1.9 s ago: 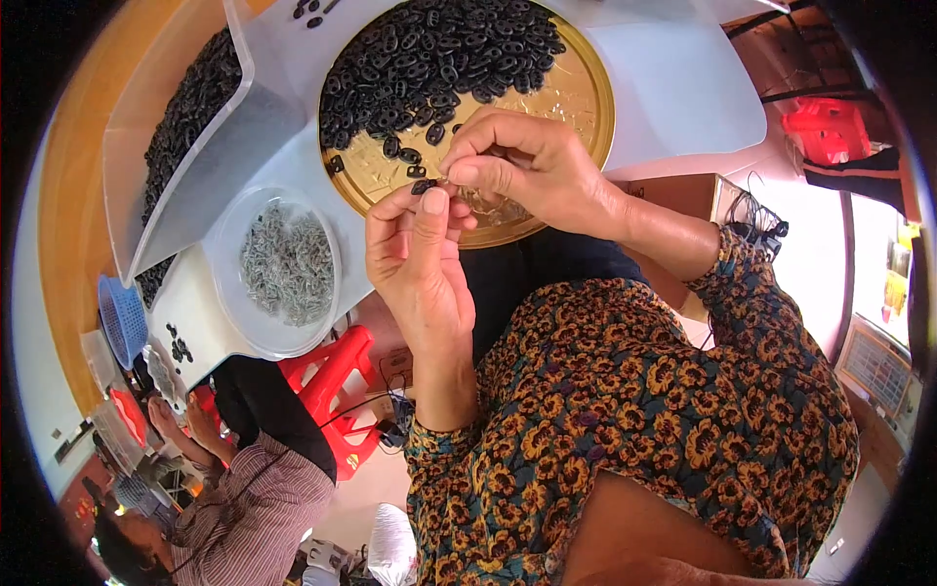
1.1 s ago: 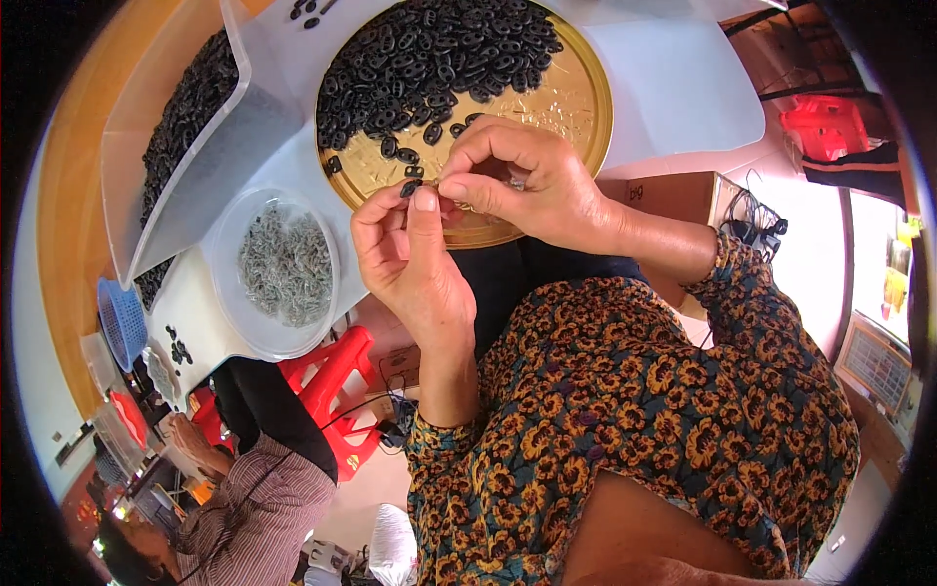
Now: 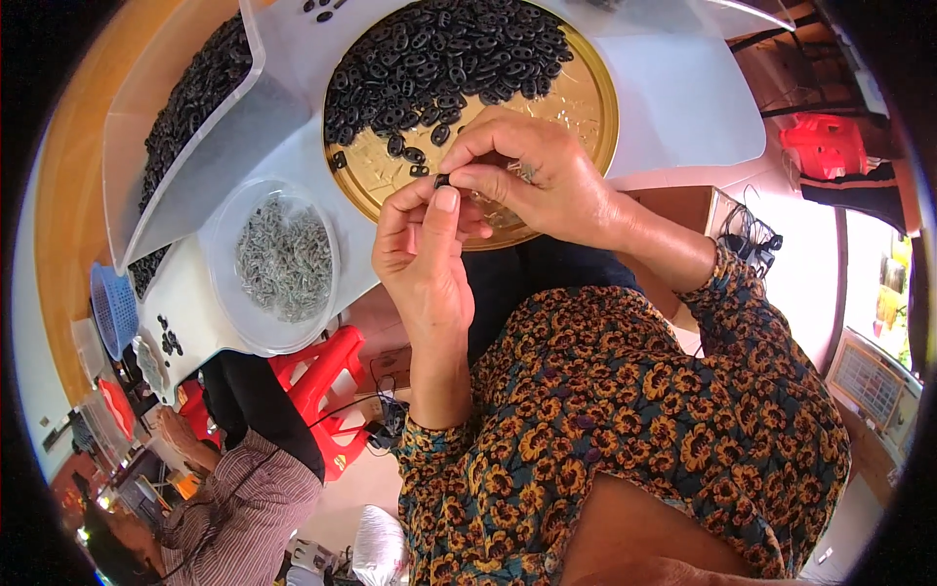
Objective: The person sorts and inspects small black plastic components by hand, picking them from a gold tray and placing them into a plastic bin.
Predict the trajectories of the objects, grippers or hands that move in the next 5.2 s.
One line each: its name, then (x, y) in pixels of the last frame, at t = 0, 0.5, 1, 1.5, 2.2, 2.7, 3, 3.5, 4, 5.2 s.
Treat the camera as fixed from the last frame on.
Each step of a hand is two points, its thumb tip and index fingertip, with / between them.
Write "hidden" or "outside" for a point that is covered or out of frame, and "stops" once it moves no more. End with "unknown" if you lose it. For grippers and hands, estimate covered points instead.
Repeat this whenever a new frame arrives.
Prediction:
right hand: (464, 171)/(458, 156) (467, 148)/(461, 150) (459, 151)/(458, 151) (456, 154)/(464, 160) (455, 152)/(459, 162) (454, 156)/(463, 164) (453, 156)/(463, 163) (456, 153)/(468, 166) (454, 160)/(464, 161) (452, 170)/(462, 153)

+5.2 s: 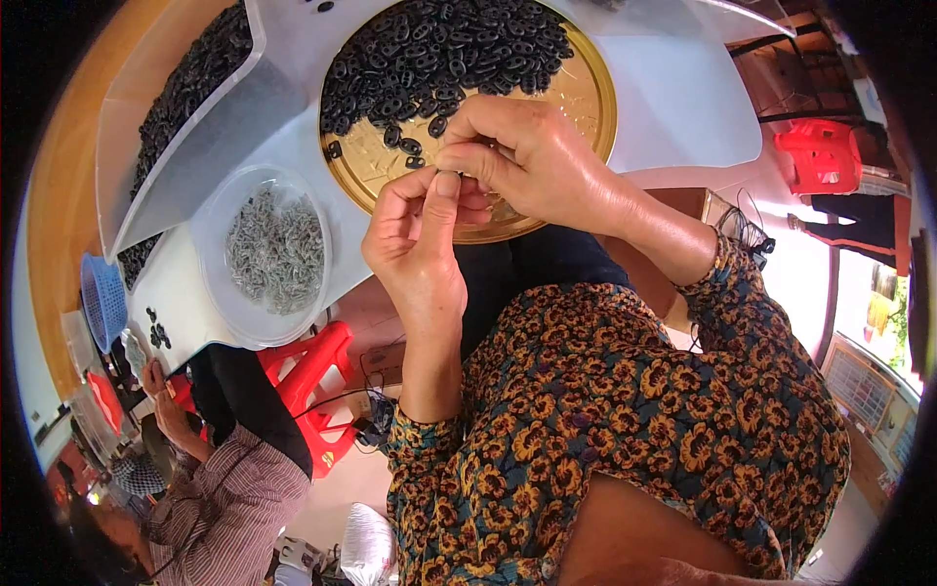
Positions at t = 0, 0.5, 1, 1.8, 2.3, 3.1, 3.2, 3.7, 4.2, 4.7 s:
black oval plastic piece: (448, 171) (443, 174) (461, 190) (452, 197) (455, 199) (437, 222) (438, 221) (430, 188) (399, 205) (405, 195)
black oval plastic cap piece: hidden hidden hidden (480, 115) (480, 115) (481, 113) (482, 115) (463, 129) (446, 135) (447, 167)
tiny metal spring: hidden hidden hidden hidden (454, 188) (442, 214) (443, 213) (434, 179) (398, 197) (406, 185)
left hand: (444, 177)/(449, 170) (435, 181)/(440, 173) (459, 198)/(461, 189) (452, 201)/(459, 198) (449, 205)/(451, 198) (430, 230)/(432, 222) (431, 227)/(433, 219) (423, 193)/(423, 173) (391, 220)/(391, 184) (395, 207)/(396, 174)
right hand: (450, 161)/(460, 145) (459, 138)/(457, 143) (485, 188)/(494, 172) (469, 193)/(477, 192) (474, 195)/(474, 178) (490, 116)/(483, 104) (491, 121)/(485, 108) (478, 124)/(463, 120) (458, 152)/(438, 132) (454, 163)/(442, 133)

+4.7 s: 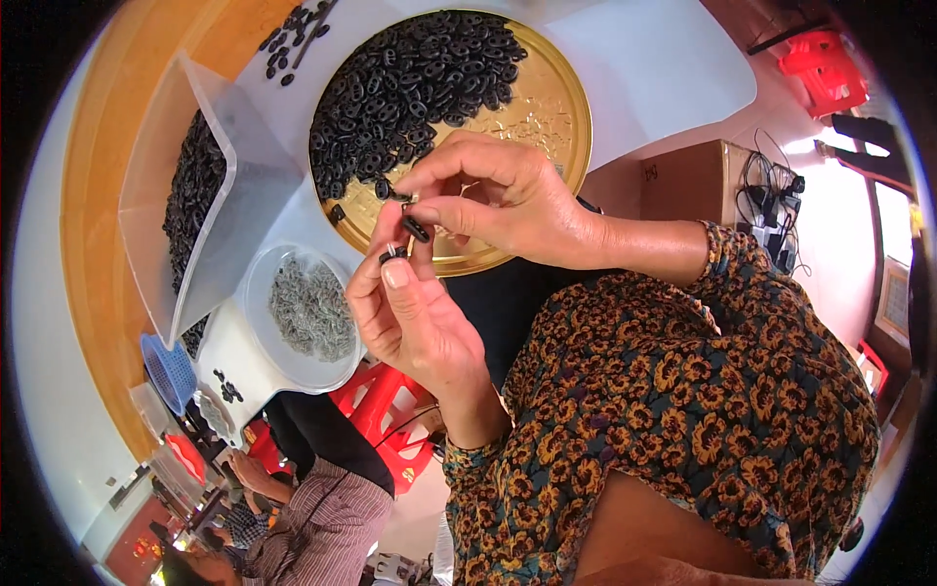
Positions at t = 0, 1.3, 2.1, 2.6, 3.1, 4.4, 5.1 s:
black oval plastic piece: (394, 255) (325, 246) (354, 252) (407, 251) (426, 216) (437, 203) (435, 204)
black oval plastic cap piece: (416, 227) (399, 234) (424, 222) (426, 183) (427, 160) (438, 167) (432, 191)
tiny metal spring: (392, 246) hidden hidden (406, 243) (426, 208) hidden hidden
left hand: (387, 269)/(383, 237) (320, 256)/(332, 242) (345, 264)/(353, 238) (399, 267)/(403, 244) (427, 227)/(420, 208) (427, 216)/(425, 201) (428, 214)/(431, 205)
right hand: (429, 213)/(411, 189) (450, 210)/(433, 189) (456, 218)/(436, 204) (455, 189)/(444, 165) (445, 160)/(429, 147) (465, 154)/(440, 145) (455, 182)/(438, 170)

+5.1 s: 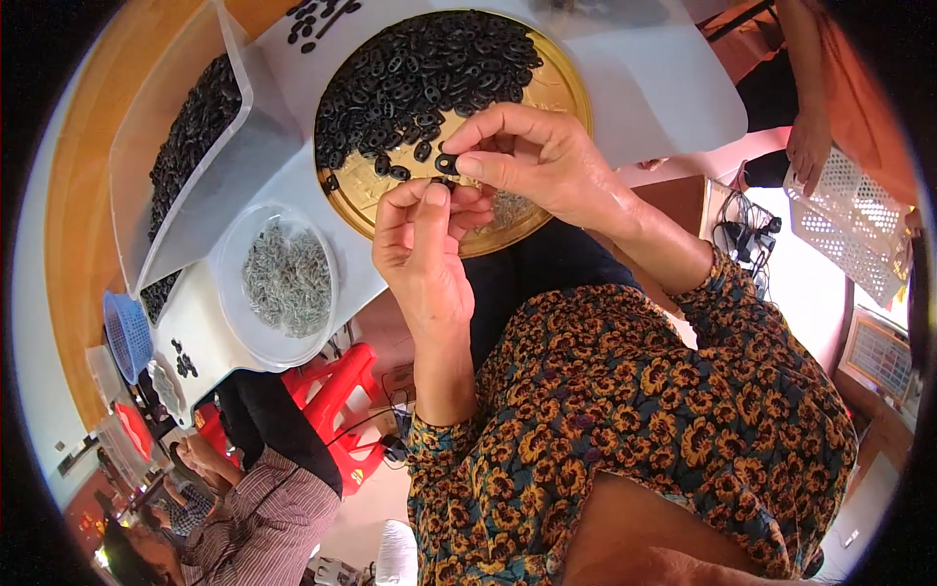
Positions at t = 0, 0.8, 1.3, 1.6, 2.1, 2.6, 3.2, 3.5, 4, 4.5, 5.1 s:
black oval plastic piece: (442, 183) (444, 202) (437, 240) (444, 251) (441, 266) (481, 124) hidden hidden hidden hidden hidden
black oval plastic cap piece: (448, 164) (441, 189) (434, 226) (437, 237) (438, 259) (482, 118) hidden hidden hidden hidden hidden
black notched plastic piece: hidden (404, 185) (404, 185) (404, 185) (404, 185) (404, 185) (404, 185) (404, 185) (409, 193) (414, 201) (421, 231)
left hand: (434, 191)/(437, 184) (441, 208)/(434, 217) (445, 245)/(417, 215) (474, 263)/(430, 204) (482, 281)/(437, 227) (459, 252)/(389, 203) (373, 251)/(371, 228) (372, 261)/(371, 239) (374, 255)/(371, 237) (412, 235)/(404, 215) (453, 257)/(442, 239)
right hand: (468, 163)/(452, 150) (461, 188)/(448, 174) (458, 222)/(437, 209) (462, 226)/(449, 221) (461, 243)/(454, 242) (519, 122)/(513, 100) (471, 144)/(467, 136) (440, 170)/(436, 160) (431, 190)/(427, 179) (429, 197)/(423, 191) (473, 255)/(453, 237)

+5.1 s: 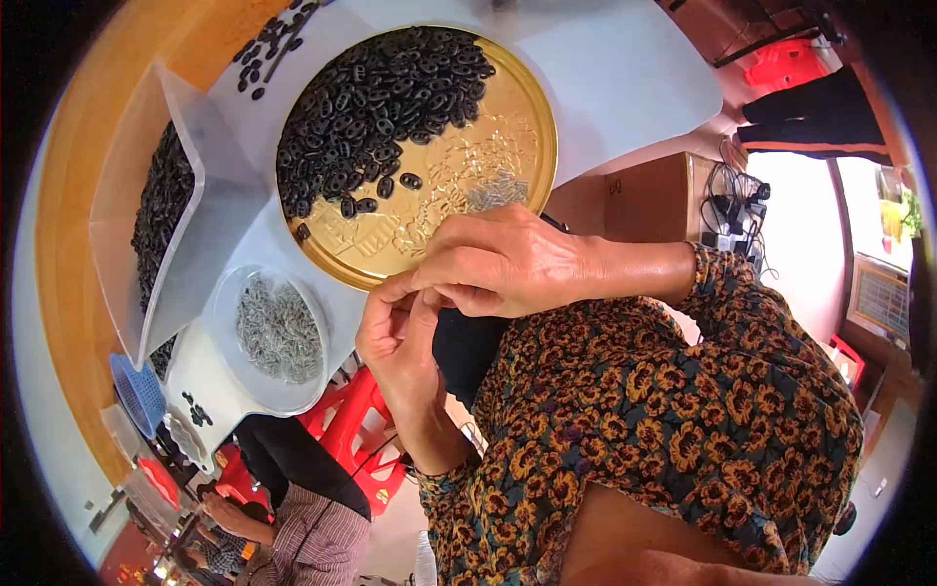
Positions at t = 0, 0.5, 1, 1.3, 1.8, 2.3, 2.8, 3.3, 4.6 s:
black notched plastic piece: (392, 270) (403, 294) (390, 297) (385, 309) (387, 296) (389, 281) (387, 269) (385, 262) (404, 259)
tiny metal spring: hidden hidden hidden hidden hidden (398, 225) (390, 244) (395, 244) hidden
left hand: (430, 289)/(416, 271) (397, 298)/(388, 284) (392, 303)/(382, 284) (378, 315)/(376, 295) unknown
right hand: (449, 286)/(423, 275) (496, 143)/(495, 128) (461, 188)/(460, 177) (443, 202)/(440, 189) (432, 210)/(434, 198) (417, 221)/(408, 212) (409, 240)/(402, 224) (413, 241)/(412, 221) (423, 244)/(425, 226)

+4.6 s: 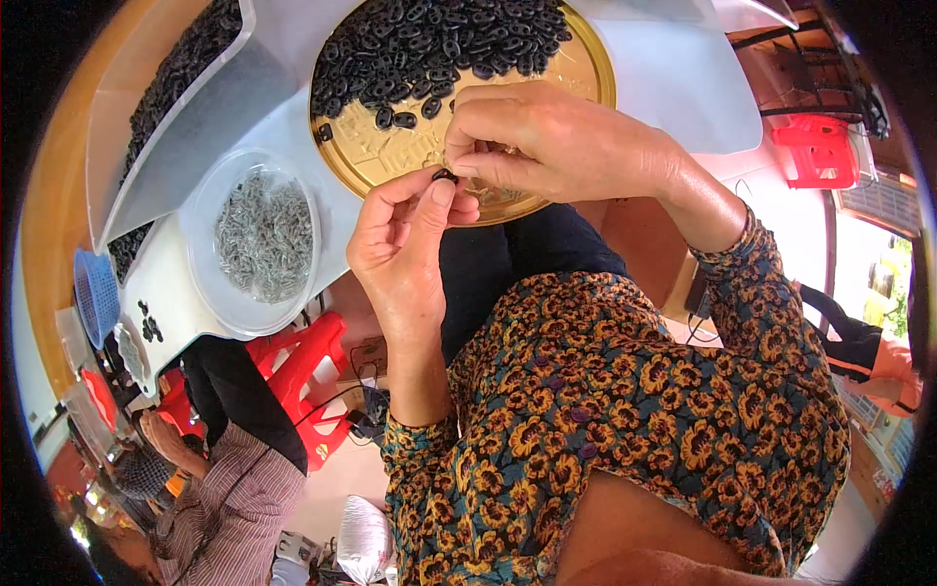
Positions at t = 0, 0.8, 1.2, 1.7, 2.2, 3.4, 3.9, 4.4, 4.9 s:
black notched plastic piece: (444, 176) (428, 179) (429, 175) (431, 174) (432, 173) (437, 175) (425, 162) stops
tiny metal spring: hidden (428, 167) (430, 163) (432, 164) (435, 163) hidden hidden (428, 151) (432, 149)
left hand: (441, 185)/(436, 169) (424, 185)/(420, 175) (423, 184)/(419, 168) (424, 182)/(420, 167) (427, 181)/(424, 168) (437, 182)/(429, 172) (423, 172)/(418, 156) (414, 171)/(408, 154) (415, 170)/(413, 158)
right hand: (468, 167)/(474, 151) (448, 163)/(454, 161) (453, 158)/(456, 161) (463, 158)/(464, 153) (463, 155)/(464, 150) (462, 159)/(472, 154) (432, 139)/(433, 142) (444, 142)/(444, 129) (444, 137)/(450, 138)

